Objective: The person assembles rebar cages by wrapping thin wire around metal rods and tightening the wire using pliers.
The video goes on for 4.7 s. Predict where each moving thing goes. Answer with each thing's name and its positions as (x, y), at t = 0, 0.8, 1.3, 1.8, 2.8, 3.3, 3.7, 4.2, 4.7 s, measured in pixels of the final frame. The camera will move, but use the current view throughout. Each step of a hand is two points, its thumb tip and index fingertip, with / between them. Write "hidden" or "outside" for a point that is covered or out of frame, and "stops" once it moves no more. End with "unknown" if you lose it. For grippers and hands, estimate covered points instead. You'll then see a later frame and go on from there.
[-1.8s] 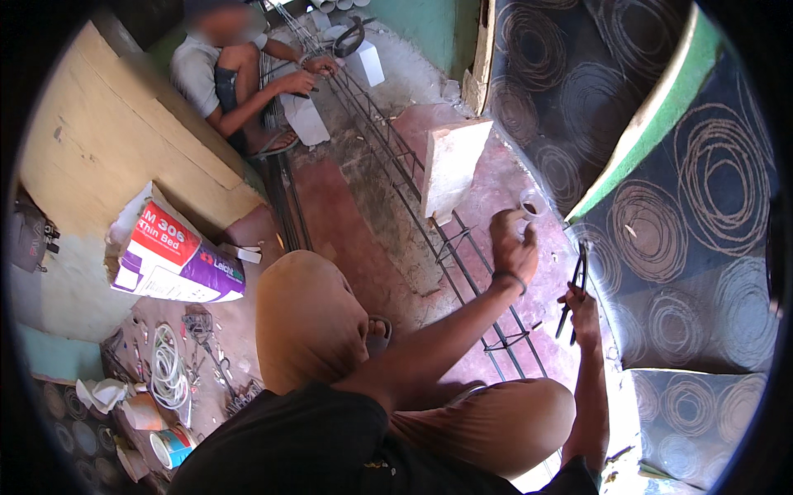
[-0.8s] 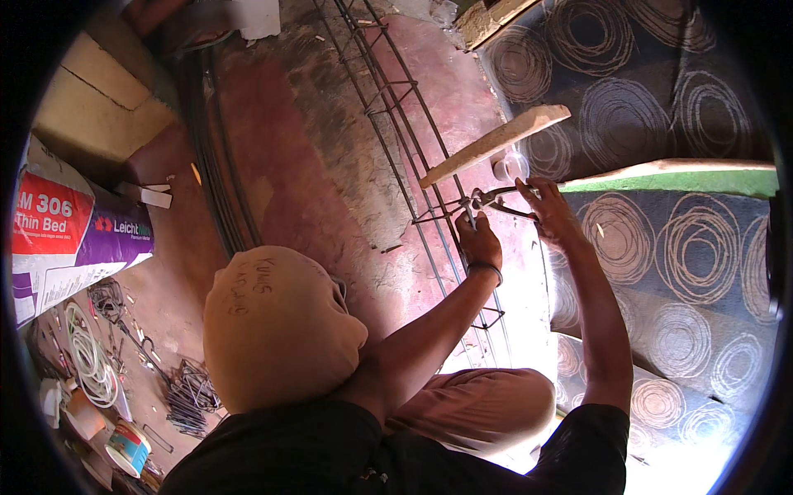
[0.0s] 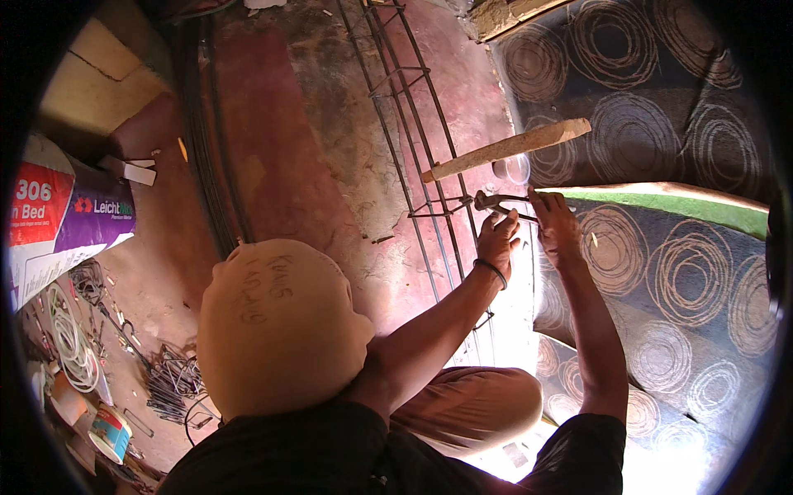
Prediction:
metal pincer pliers: (506, 204) (517, 208) (516, 209) (517, 212) (514, 204) (505, 210) (499, 225) (501, 226) (502, 217)
left hand: (514, 211)/(507, 211) (508, 184)/(508, 193) (497, 182)/(510, 198) (497, 187)/(506, 198) (509, 183)/(507, 179) (526, 194)/(520, 187) (517, 218)/(518, 222) (521, 225)/(517, 222) (511, 192)/(514, 208)
right hand: (543, 216)/(531, 188) (555, 215)/(549, 185) (544, 229)/(541, 197) (546, 217)/(549, 211) (539, 191)/(540, 184) (535, 204)/(538, 196) (522, 238)/(527, 239) (521, 247)/(525, 248) (539, 236)/(539, 213)

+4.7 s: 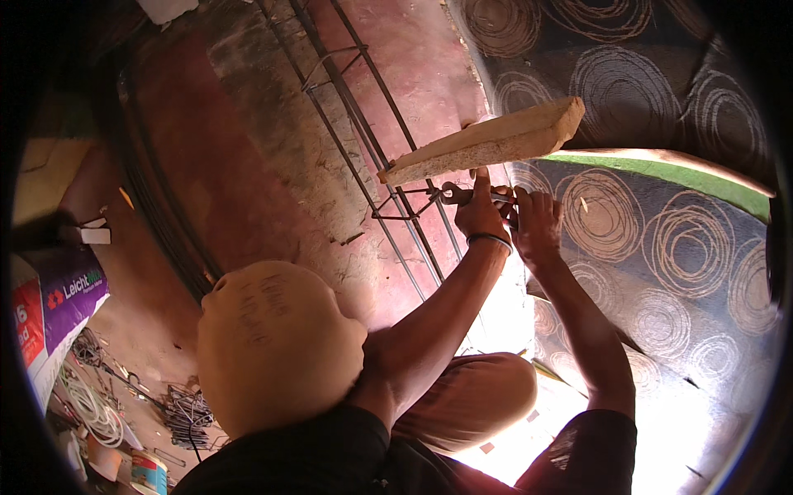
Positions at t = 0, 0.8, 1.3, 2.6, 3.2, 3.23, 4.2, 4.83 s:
metal pincer pliers: (477, 197) (483, 211) (477, 195) (465, 195) (473, 200) (474, 195) (509, 399) (410, 406)
left hand: (483, 168)/(489, 186) (475, 175)/(482, 192) (460, 164)/(478, 176) (489, 180)/(482, 179) (489, 182)/(484, 186) (487, 183)/(483, 186) (537, 324)/(538, 323) (528, 361)/(527, 357)
right hand: (521, 213)/(519, 189) (512, 246)/(509, 242) (507, 191)/(509, 168) (496, 204)/(498, 200) (497, 218)/(498, 213) (497, 226)/(499, 224) (493, 429)/(488, 409) (396, 415)/(398, 414)

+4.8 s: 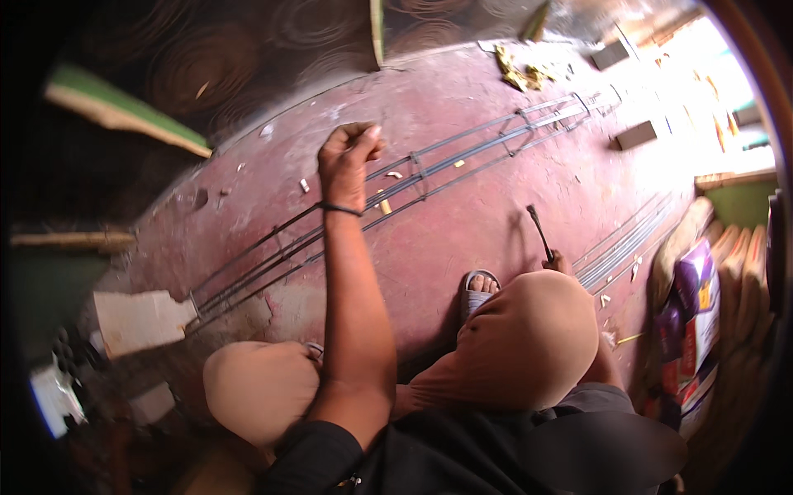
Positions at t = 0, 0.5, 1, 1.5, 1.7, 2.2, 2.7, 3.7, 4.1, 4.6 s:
metal pincer pliers: (541, 234) (549, 217) (549, 208) (529, 203) (529, 227) stops
bundle of thin tie wires: hidden (571, 358) (571, 358) (548, 364) (540, 366) (521, 370) (560, 306) (570, 243) (607, 317) hidden
short piece of tie wire: hidden (540, 216) (540, 211) (517, 218) (487, 233) hidden hidden hidden hidden hidden
left hand: (375, 128)/(374, 127) (536, 214)/(532, 212) (536, 211)/(531, 209) (512, 217)/(509, 216) (477, 237)/(472, 234) (450, 228)/(443, 220) (482, 228)/(477, 225) (545, 208)/(542, 211) (529, 137)/(531, 147) (604, 150)/(603, 146)
right hand: (544, 259)/(548, 253) (549, 235)/(545, 224) (548, 216)/(543, 211) (525, 215)/(518, 216) (531, 257)/(525, 255) (493, 376)/(525, 365) (557, 331)/(557, 328) (567, 262)/(559, 267) (606, 327)/(605, 331) (617, 215)/(629, 189)

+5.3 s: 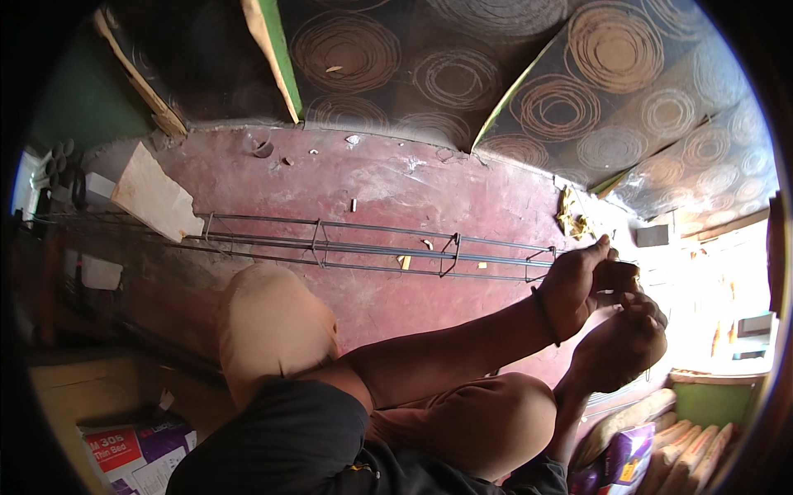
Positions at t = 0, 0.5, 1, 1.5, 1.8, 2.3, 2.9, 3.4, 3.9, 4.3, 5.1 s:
long strand of tie wire: hidden (408, 76) (496, 135) (572, 208) (546, 194) (521, 186) (544, 226) (583, 225) (560, 196) (519, 181) hidden
left hand: (597, 226)/(616, 257) (413, 115)/(436, 119) (451, 115)/(475, 122) (545, 209)/(546, 209) (555, 185)/(547, 182) (521, 161)/(527, 165) (468, 24)/(479, 32) (549, 0)/(553, 10) outside outside outside
right hand: (634, 321)/(638, 304) (560, 258)/(561, 241) (546, 274)/(545, 263) (578, 183)/(564, 183) (556, 197)/(550, 200) (517, 189)/(512, 213) (551, 297)/(548, 287) (566, 321)/(546, 315) (612, 299)/(599, 293) (603, 295)/(578, 287) (409, 313)/(386, 301)

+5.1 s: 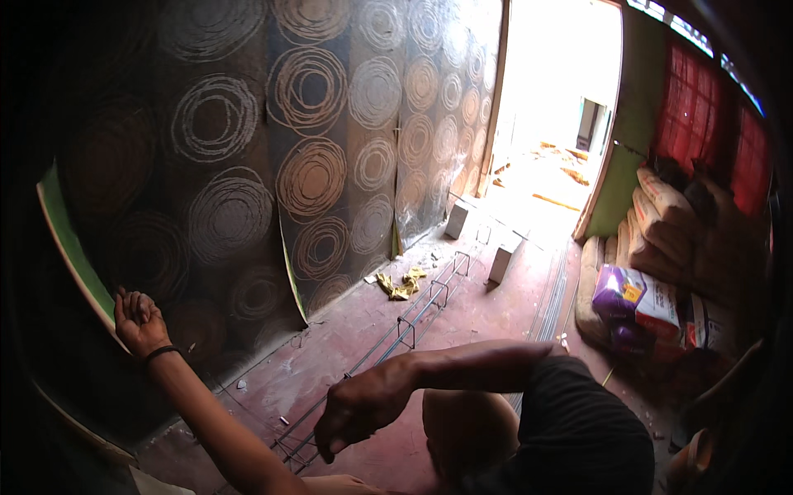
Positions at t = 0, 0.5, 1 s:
left hand: (121, 289)/(123, 282) (123, 288)/(124, 278) (148, 252)/(153, 242)
right hand: (336, 408)/(329, 415) (346, 292)/(332, 307) (374, 219)/(364, 220)

